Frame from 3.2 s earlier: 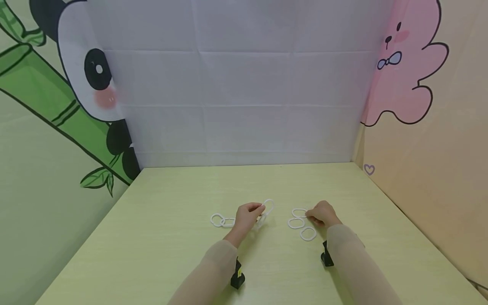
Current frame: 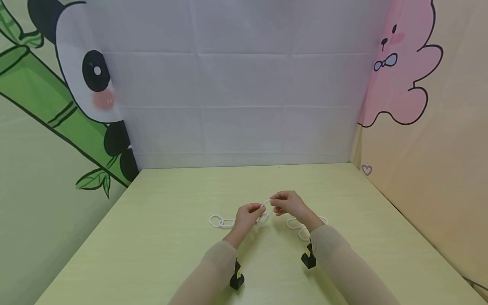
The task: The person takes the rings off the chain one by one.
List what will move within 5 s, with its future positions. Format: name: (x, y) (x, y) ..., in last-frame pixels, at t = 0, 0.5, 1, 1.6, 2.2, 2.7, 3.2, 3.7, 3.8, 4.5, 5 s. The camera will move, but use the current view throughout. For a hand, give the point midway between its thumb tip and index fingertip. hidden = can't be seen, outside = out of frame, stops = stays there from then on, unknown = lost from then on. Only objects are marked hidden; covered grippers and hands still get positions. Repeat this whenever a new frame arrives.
white plastic ring chain: (232, 223) (233, 222) (233, 223) (233, 224) (257, 225) stops
right hand: (263, 201) (265, 198) (266, 197) (267, 195) (268, 195) (271, 200) (271, 203) (269, 207) (270, 207) stops

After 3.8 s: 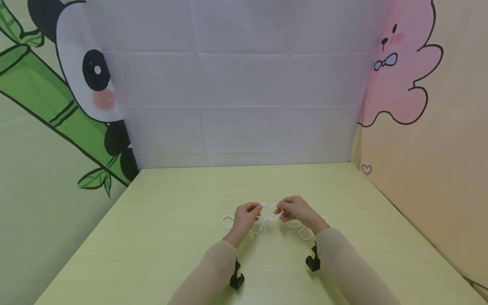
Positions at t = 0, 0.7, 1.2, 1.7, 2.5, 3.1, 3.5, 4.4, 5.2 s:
white plastic ring: (274, 212) (273, 212) (273, 213) (273, 215) (278, 225) (283, 230) (284, 232) (287, 235) (288, 240)
right hand: (270, 207) (269, 209) (269, 210) (270, 212) (275, 221) (279, 225) (280, 226) (285, 228) (285, 232)

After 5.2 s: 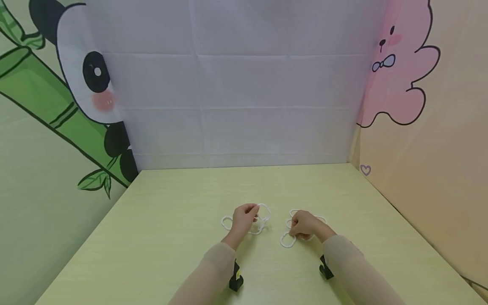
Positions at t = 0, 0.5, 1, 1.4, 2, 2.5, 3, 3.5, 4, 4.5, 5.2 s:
right hand: (285, 232) (284, 234) (279, 224) (273, 219) (265, 215) (260, 213) (257, 215) (260, 211) (261, 208) (263, 206) (266, 206)

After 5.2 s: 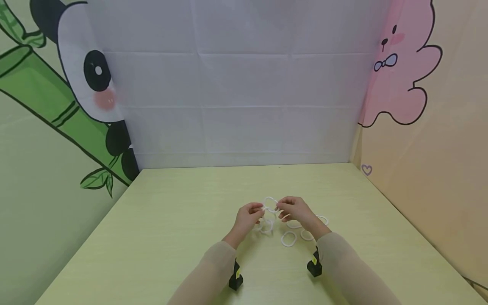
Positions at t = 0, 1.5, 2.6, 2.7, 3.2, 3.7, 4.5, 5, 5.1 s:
white plastic ring: (271, 205) (271, 215) (273, 214) (274, 214) (274, 215) (272, 216) (269, 218) (273, 214) (275, 212)

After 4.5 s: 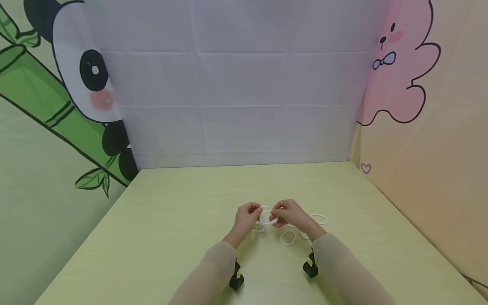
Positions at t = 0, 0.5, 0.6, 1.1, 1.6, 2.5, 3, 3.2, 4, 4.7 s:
white plastic ring: (268, 217) (272, 213) (274, 212) (286, 208) (294, 208) (312, 208) (317, 212) (320, 215) (322, 228) (325, 231)
right hand: (265, 213) (267, 208) (269, 207) (282, 203) (291, 203) (308, 203) (314, 207) (316, 210) (318, 223) (321, 228)

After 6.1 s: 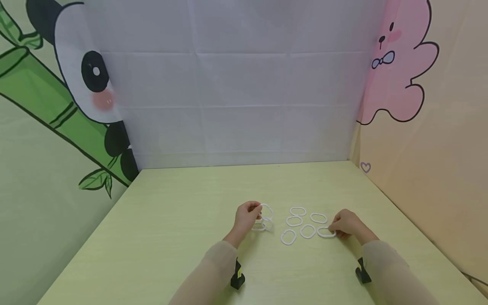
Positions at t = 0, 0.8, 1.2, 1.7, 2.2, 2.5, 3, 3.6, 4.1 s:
right hand: (323, 229) (324, 229) (321, 223) (297, 213) (279, 205) (271, 205) (264, 206) stops

